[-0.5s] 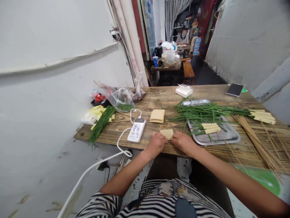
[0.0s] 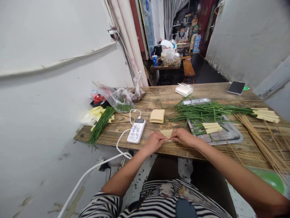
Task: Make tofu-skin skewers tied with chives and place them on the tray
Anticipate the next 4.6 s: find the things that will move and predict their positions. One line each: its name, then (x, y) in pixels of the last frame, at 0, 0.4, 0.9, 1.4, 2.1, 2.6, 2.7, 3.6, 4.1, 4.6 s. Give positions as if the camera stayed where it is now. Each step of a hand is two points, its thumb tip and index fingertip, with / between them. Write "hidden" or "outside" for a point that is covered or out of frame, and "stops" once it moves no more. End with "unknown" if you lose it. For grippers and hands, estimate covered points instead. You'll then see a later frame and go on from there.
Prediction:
right hand: (172, 139)/(172, 143) (172, 139)/(172, 142) (172, 138)/(169, 137) (171, 144)/(167, 142) (168, 142)/(171, 143) (169, 141)/(170, 142) stops

